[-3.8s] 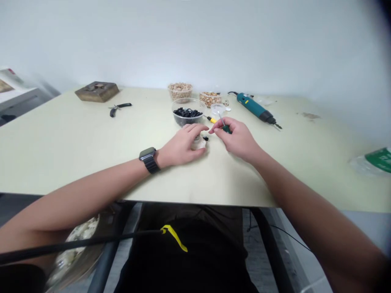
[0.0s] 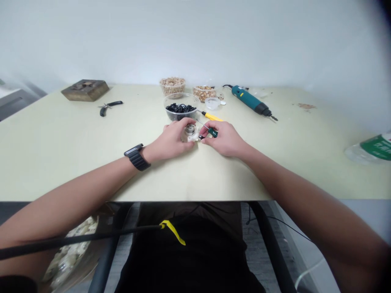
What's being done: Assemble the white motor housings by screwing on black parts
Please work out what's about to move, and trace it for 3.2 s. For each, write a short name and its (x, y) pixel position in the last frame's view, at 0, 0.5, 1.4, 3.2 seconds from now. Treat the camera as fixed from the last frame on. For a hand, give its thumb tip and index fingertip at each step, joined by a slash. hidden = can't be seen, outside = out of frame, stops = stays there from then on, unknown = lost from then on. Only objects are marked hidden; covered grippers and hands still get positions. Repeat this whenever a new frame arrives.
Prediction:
left hand: (194, 144)/(196, 125) (192, 140)/(193, 116) (201, 145)/(205, 125) outside
right hand: (202, 140)/(201, 136) (201, 139)/(201, 136) (203, 126)/(208, 130) (205, 127)/(208, 132)

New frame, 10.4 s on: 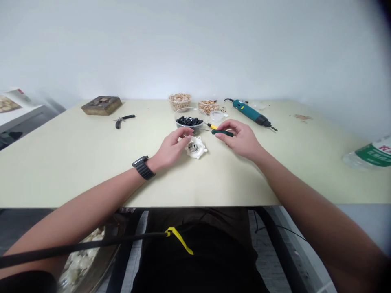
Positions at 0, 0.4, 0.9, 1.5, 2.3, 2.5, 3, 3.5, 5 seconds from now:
white motor housing: (196, 147) (196, 148) (196, 148) (196, 147) (200, 146) (200, 146) (201, 146) (201, 145) (207, 149)
left hand: (190, 136)/(194, 134) (187, 133)/(192, 138) (187, 130)/(193, 136) (188, 131)/(194, 137) (195, 144)/(196, 137) (195, 146)/(197, 137) (193, 144)/(194, 136) (197, 146)/(197, 136) (192, 138)/(195, 136)
right hand: (215, 134)/(218, 132) (213, 139)/(215, 137) (219, 136)/(220, 134) (219, 137)/(219, 135) (218, 137)/(218, 134) (219, 136)/(219, 134) (218, 137)/(220, 135) (221, 134)/(222, 133) (218, 125)/(228, 138)

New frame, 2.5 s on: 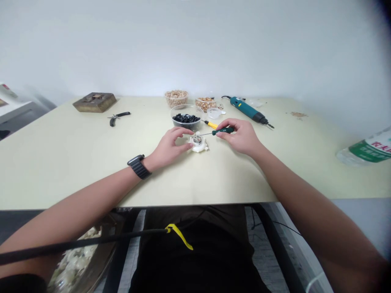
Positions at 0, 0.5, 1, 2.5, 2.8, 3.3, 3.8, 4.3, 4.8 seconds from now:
green-handled screwdriver: (219, 131) (219, 132) (222, 130) (225, 133) (225, 134) (225, 133) (228, 128) (208, 134) (208, 135)
white motor housing: (198, 143) (198, 144) (198, 142) (205, 146) (206, 148) stops
left hand: (192, 144)/(194, 135) (191, 141)/(192, 134) (195, 144)/(194, 134) (189, 135)/(193, 133) (190, 134)/(192, 134) (188, 132)/(191, 133) (196, 146)/(196, 136) (200, 155)/(203, 128) (200, 159)/(205, 129)
right hand: (216, 134)/(217, 132) (216, 134)/(217, 133) (219, 132)/(220, 130) (216, 122)/(226, 135) (216, 122)/(226, 135) (217, 122)/(226, 136) (222, 115)/(229, 130) (203, 134)/(206, 134) (204, 132)/(205, 134)

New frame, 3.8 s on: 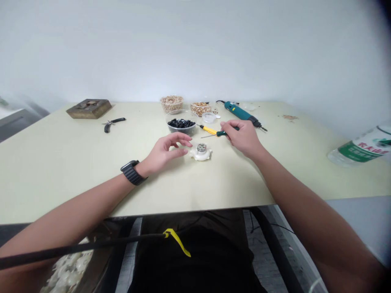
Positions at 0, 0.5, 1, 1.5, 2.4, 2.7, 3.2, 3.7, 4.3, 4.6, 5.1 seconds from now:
green-handled screwdriver: (222, 133) (203, 138) (203, 140) (204, 139) (205, 140) (207, 139) (204, 140) (206, 139) (211, 135) (204, 141) (206, 139)
left hand: (191, 151)/(191, 141) (194, 160)/(198, 132) (195, 164)/(200, 133) (198, 161)/(202, 136) (192, 159)/(201, 136) (193, 160)/(200, 136) (193, 158)/(199, 136) (192, 157)/(197, 138) (188, 155)/(196, 136) (181, 156)/(202, 139) (179, 156)/(204, 141)
right hand: (215, 120)/(223, 134) (197, 139)/(200, 138) (198, 137)/(200, 139) (200, 135)/(203, 140) (197, 139)/(203, 142) (200, 137)/(205, 141) (197, 138)/(201, 143) (199, 137)/(204, 141) (204, 131)/(209, 137) (198, 139)/(202, 141) (200, 136)/(205, 140)

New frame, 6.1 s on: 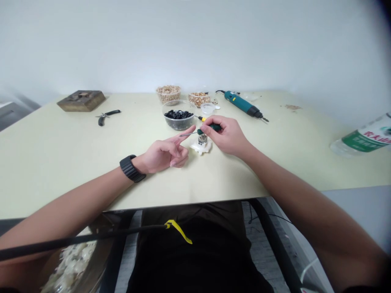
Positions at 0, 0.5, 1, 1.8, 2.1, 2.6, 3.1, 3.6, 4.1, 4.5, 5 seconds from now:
green-handled screwdriver: (204, 130) (200, 134) (198, 140) (198, 139) (194, 143) (230, 111) (226, 116) stops
clear tub of black parts: (178, 117) (178, 117) (178, 117) (178, 117) (178, 117) (178, 117) (178, 117) (179, 117) (165, 131) (165, 135) (165, 135)
left hand: (179, 156)/(198, 130) (183, 160)/(193, 129) (184, 162)/(192, 125) (185, 169)/(199, 124) (185, 172)/(207, 126) (190, 133)/(205, 145) (198, 148)/(195, 145) (178, 128)/(173, 111) (153, 107)/(155, 120) (166, 131)/(169, 130) (166, 132)/(171, 126)
right hand: (197, 127)/(203, 132) (193, 131)/(200, 135) (190, 143)/(198, 147) (192, 139)/(197, 139) (189, 146)/(194, 146) (222, 109)/(227, 115) (215, 113)/(225, 120) (214, 116)/(219, 115) stops

